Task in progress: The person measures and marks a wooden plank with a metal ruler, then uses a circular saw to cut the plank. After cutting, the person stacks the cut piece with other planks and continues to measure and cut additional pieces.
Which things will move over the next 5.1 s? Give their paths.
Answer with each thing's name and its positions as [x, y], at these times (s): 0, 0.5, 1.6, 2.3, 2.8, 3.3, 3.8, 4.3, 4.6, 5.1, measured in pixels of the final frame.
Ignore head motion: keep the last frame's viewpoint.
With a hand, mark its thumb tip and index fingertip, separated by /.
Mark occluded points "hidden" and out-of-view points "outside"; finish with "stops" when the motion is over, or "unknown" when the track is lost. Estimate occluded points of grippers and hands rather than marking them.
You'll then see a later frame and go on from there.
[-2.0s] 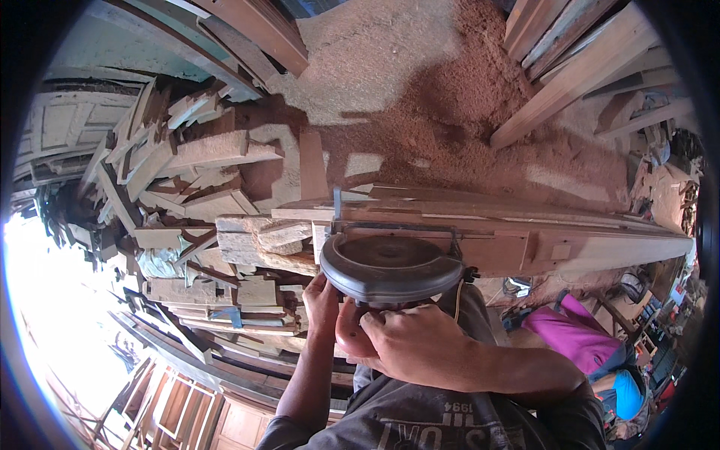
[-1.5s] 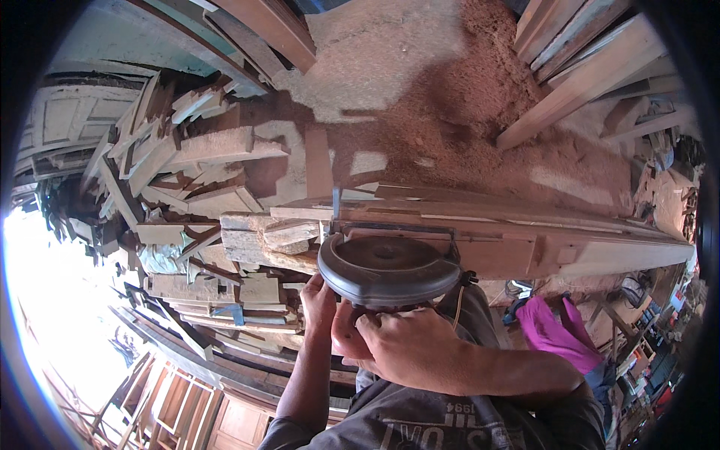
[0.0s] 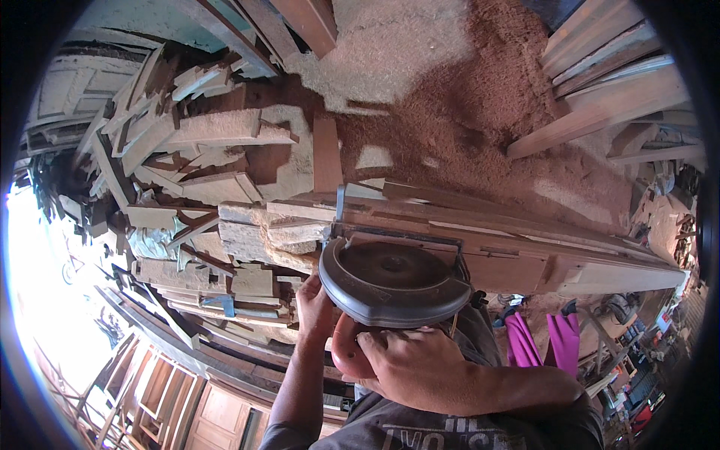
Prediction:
circular saw with red handle: [388, 296] [386, 295] [385, 301] [627, 330] [629, 310] [623, 299] [619, 293] [621, 284] [619, 275] [624, 281]
left hand: [334, 277]/[337, 271] [333, 276]/[335, 267] [324, 282]/[325, 271] [486, 293]/[481, 267] [454, 267]/[432, 241] [436, 251]/[385, 263] [439, 250]/[392, 263] [443, 253]/[397, 266] [444, 251]/[396, 263] [448, 245]/[401, 259]
right hand: [354, 376]/[376, 346] [356, 373]/[376, 347] [368, 383]/[381, 350] [623, 346]/[633, 321] [626, 332]/[632, 308] [625, 324]/[630, 301] [624, 323]/[631, 299] [632, 324]/[624, 303] [636, 305]/[628, 287] [625, 287]/[622, 264]

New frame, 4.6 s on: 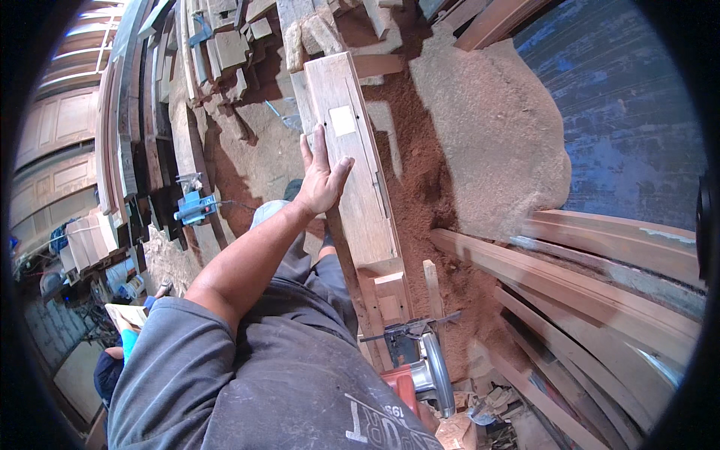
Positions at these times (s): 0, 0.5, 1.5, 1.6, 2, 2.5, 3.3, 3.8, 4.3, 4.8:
metal L-shaped square ruler: hidden hidden hidden hidden hidden outside [407, 181] [397, 155] [347, 236] [344, 225]
left hand: [348, 164]/[316, 129] [354, 166]/[323, 131] [262, 159]/[259, 165] [258, 159]/[257, 167] [247, 47]/[244, 51] [240, 6]/[238, 7] [300, 161]/[319, 167] [388, 177]/[389, 159] [343, 236]/[336, 240] [346, 225]/[342, 230]
right hand: [401, 417]/[407, 398] [411, 387]/[425, 371] [400, 276]/[419, 275] [408, 268]/[426, 268] [425, 269]/[440, 272] [421, 346]/[429, 350] [453, 122]/[391, 124] [407, 133]/[378, 162] [363, 229]/[365, 225] [385, 252]/[387, 222]

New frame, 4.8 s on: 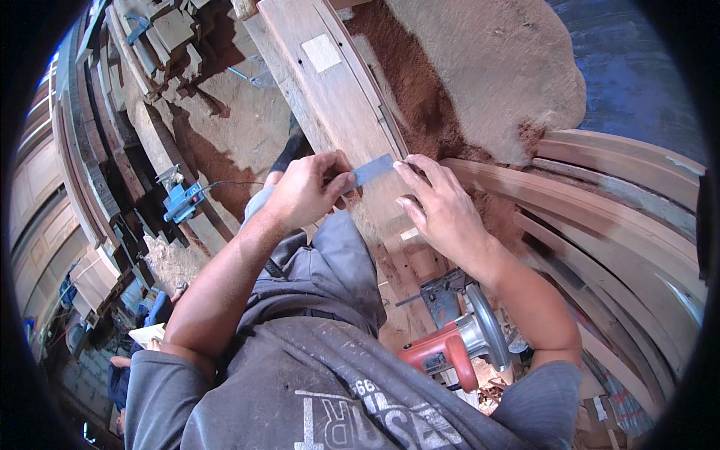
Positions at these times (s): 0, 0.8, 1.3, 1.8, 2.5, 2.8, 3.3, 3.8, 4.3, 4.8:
metal L-shaped square ruler: [351, 179] [352, 186] [351, 187] [352, 187] [352, 188] [354, 187] [323, 151] [273, 49] [278, 46] [277, 45]
left hand: [353, 179]/[348, 186] [348, 184]/[346, 185] [347, 183]/[347, 182] [351, 184]/[351, 186] [352, 183]/[353, 188] [352, 183]/[353, 187] [321, 147]/[325, 147] [274, 45]/[277, 47] stops
right hand: [406, 202]/[403, 165] [401, 205]/[405, 167] [399, 210]/[402, 166] [403, 208]/[405, 165] [406, 206]/[406, 164] [406, 206]/[406, 166] [377, 165]/[382, 124] [310, 58]/[326, 21] stops

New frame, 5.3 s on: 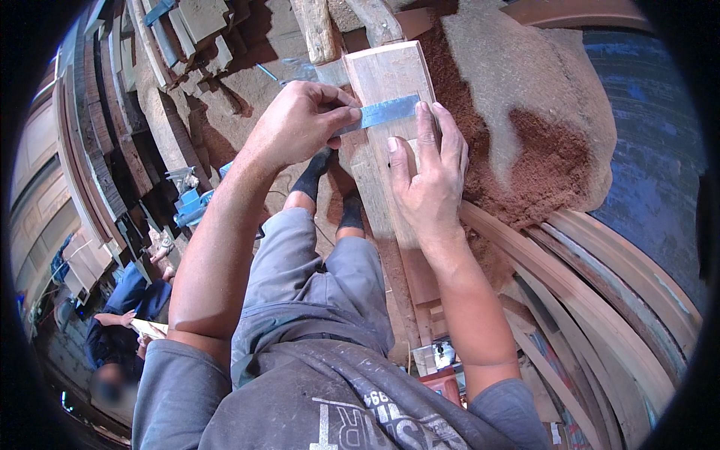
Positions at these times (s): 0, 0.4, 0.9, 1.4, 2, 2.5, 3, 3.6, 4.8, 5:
circular saw with red handle: [439, 373] [439, 373] [439, 373] [439, 373] [439, 373] [451, 379] [453, 377] [455, 377] [438, 314] [434, 305]
metal L-shaped square ruler: [358, 119] [358, 119] [359, 116] [360, 106] outside outside outside outside stops
left hand: [358, 112]/[354, 116] [361, 109]/[355, 113] [359, 106]/[352, 113] [356, 101]/[349, 106] outside outside outside [292, 157]/[281, 134] [402, 283]/[395, 259] [409, 275]/[393, 260]
right hand: [397, 145]/[423, 105] [397, 145]/[423, 105] [394, 144]/[421, 105] [466, 142]/[468, 119] [518, 387]/[511, 384] [454, 406]/[458, 401] [442, 395]/[457, 393] [435, 402]/[448, 388] [419, 388]/[444, 374] [411, 382]/[440, 364]

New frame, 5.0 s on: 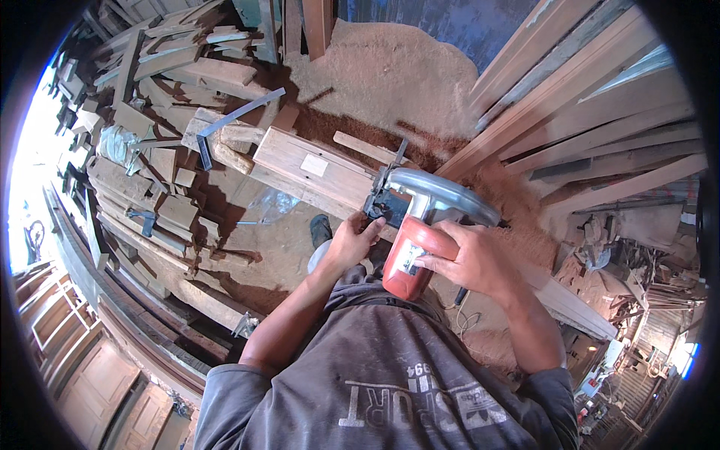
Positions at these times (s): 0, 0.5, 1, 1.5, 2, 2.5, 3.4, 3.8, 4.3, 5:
circular saw with red handle: [422, 223] [403, 221] [381, 219] [368, 246] [360, 246] [362, 242] [356, 241] [357, 240] [353, 240] [347, 241]
left hand: [382, 219]/[375, 227] [360, 206]/[352, 215] [347, 200]/[338, 207] [329, 219]/[330, 218] [325, 217]/[325, 216] [320, 213]/[320, 214] [318, 209]/[317, 210] [318, 209]/[318, 211] [318, 209]/[317, 210] [313, 213]/[314, 212]
right hand: [425, 259]/[437, 233] [392, 242]/[412, 220] [357, 235]/[384, 225] [344, 236]/[375, 233] [342, 236]/[366, 231] [348, 230]/[375, 227] [343, 236]/[367, 230] [343, 228]/[369, 226] [341, 233]/[368, 228] [332, 231]/[356, 228]

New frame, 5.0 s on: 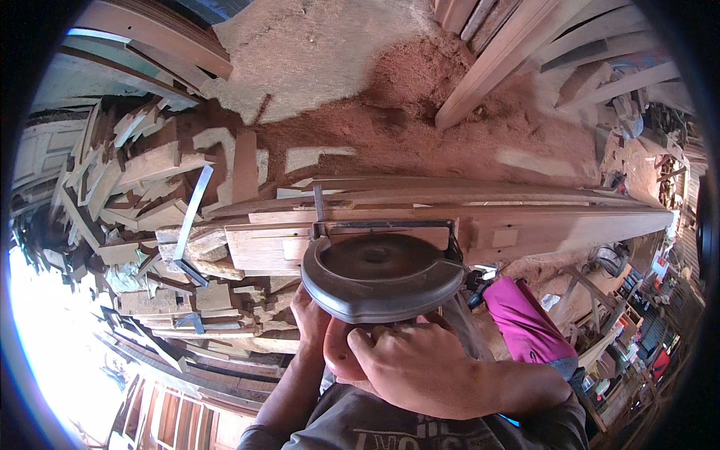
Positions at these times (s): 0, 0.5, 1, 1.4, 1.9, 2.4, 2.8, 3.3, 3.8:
circular saw with red handle: [377, 290] [373, 287] [366, 286] [346, 288] [321, 289] [356, 288] [375, 289] [383, 288] [387, 288]
left hand: [328, 282]/[328, 275] [319, 277]/[322, 274] [312, 276]/[315, 272] [300, 279]/[302, 274] [290, 287]/[290, 281] [307, 280]/[309, 276] [321, 281]/[322, 276] [331, 281]/[331, 276] [334, 282]/[334, 276]
right hand: [354, 369]/[377, 347] [344, 372]/[373, 344] [340, 370]/[366, 340] [318, 367]/[340, 340] [306, 358]/[318, 337] [328, 369]/[354, 338] [348, 371]/[375, 337] [366, 370]/[390, 341] [372, 369]/[395, 341]

